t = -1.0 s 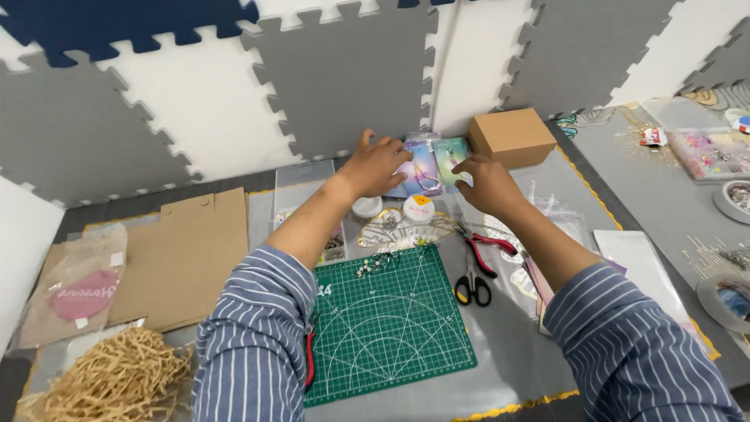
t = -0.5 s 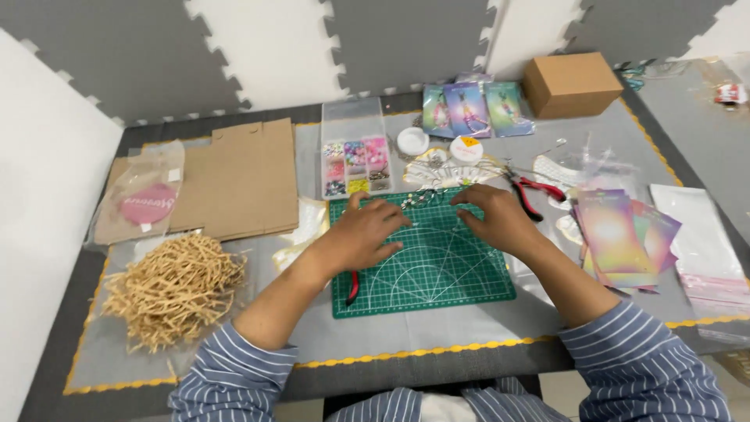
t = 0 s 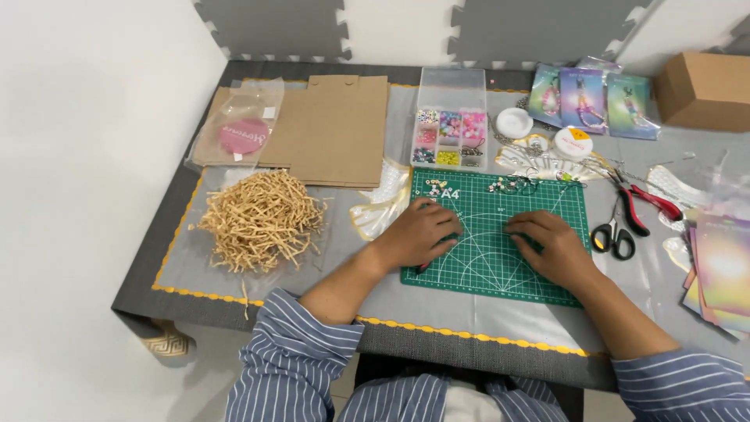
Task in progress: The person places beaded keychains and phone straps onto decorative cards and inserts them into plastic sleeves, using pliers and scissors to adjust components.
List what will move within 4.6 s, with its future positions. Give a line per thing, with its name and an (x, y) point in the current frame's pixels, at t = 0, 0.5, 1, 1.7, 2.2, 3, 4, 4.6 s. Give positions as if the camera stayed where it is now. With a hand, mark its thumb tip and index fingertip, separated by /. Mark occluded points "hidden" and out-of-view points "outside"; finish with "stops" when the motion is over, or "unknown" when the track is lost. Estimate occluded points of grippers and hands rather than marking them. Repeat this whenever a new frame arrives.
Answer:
thin black strap cord: (533, 184) (533, 184) (533, 184) (518, 183) (529, 156) (464, 144) (529, 168) (516, 183)
left hand: (457, 242)/(458, 232) (455, 237)/(455, 228) (497, 201)/(505, 191) (491, 172)/(495, 169) (476, 151)/(485, 139) (457, 147)/(461, 141) (464, 152)/(474, 144) (480, 159)/(486, 150)
right hand: (514, 236)/(507, 231) (603, 207)/(601, 201) (568, 194)/(561, 189) (540, 186)/(543, 186) (557, 155)/(555, 156) (472, 146)/(465, 141) (533, 165)/(531, 161) (525, 183)/(529, 181)

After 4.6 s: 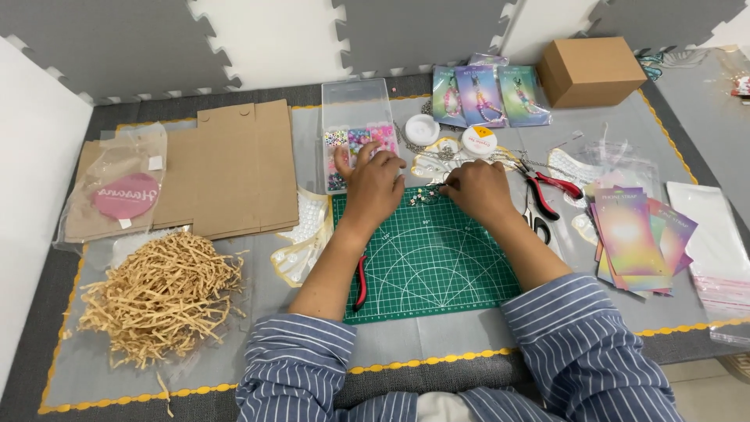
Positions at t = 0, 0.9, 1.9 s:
thin black strap cord: (441, 186) (445, 183) (388, 158)
left hand: (399, 177)/(403, 167) (398, 172)/(405, 162) (376, 173)/(380, 163)
right hand: (448, 189)/(451, 185) (452, 186)/(457, 183) (400, 157)/(395, 153)

